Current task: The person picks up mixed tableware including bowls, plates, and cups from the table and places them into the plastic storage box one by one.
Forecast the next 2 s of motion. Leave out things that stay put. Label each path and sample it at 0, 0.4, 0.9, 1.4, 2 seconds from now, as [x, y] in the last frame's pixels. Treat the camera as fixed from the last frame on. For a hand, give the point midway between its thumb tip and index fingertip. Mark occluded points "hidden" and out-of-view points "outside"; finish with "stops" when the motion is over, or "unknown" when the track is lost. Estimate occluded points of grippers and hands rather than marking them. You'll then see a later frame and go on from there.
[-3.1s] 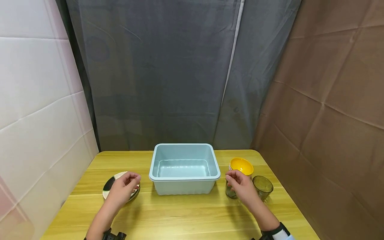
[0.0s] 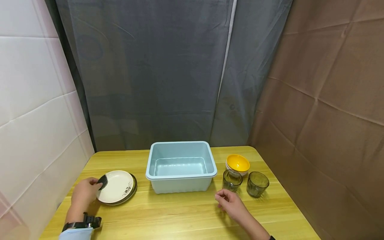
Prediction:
left hand: [103, 184] [101, 183] [101, 182] [103, 181] [110, 179]
right hand: [219, 196] [219, 197] [221, 196] [223, 191] [222, 185]

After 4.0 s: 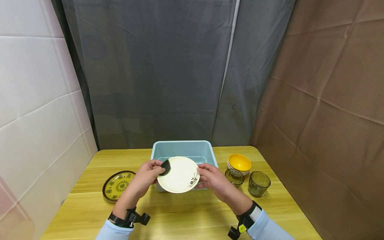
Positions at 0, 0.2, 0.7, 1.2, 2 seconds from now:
white plate with dark patch: [178, 175] [181, 175] [184, 175] [184, 176] [186, 170]
left hand: [169, 168] [172, 168] [174, 168] [174, 168] [156, 166]

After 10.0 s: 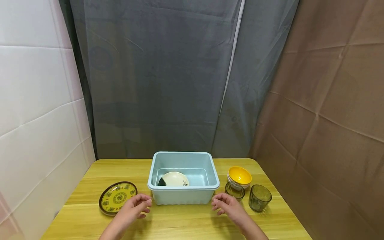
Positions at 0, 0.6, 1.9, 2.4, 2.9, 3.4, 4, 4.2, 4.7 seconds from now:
yellow patterned plate: [118, 197] [118, 197] [118, 197] [120, 196] [120, 196] [118, 195] [116, 198] [114, 197] [115, 190]
left hand: [156, 200] [151, 197] [110, 196] [109, 195] [109, 195] [105, 192] [103, 195] [102, 193] [103, 184]
right hand: [217, 200] [214, 204] [213, 208] [213, 209] [214, 210] [216, 211] [217, 209] [219, 208] [224, 199]

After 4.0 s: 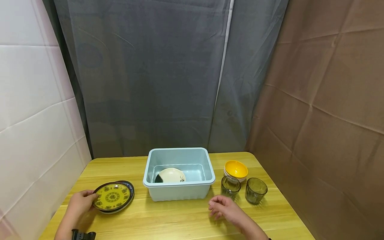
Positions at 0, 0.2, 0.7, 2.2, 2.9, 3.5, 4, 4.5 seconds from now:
yellow patterned plate: [112, 197] [110, 196] [110, 189] [166, 185] [180, 185] [182, 186] [182, 186] [185, 177]
left hand: [100, 194] [98, 192] [98, 183] [158, 175] [170, 177] [172, 177] [170, 177] [150, 173]
right hand: [213, 204] [215, 203] [220, 194] [197, 181] [195, 180] [198, 181] [198, 180] [201, 173]

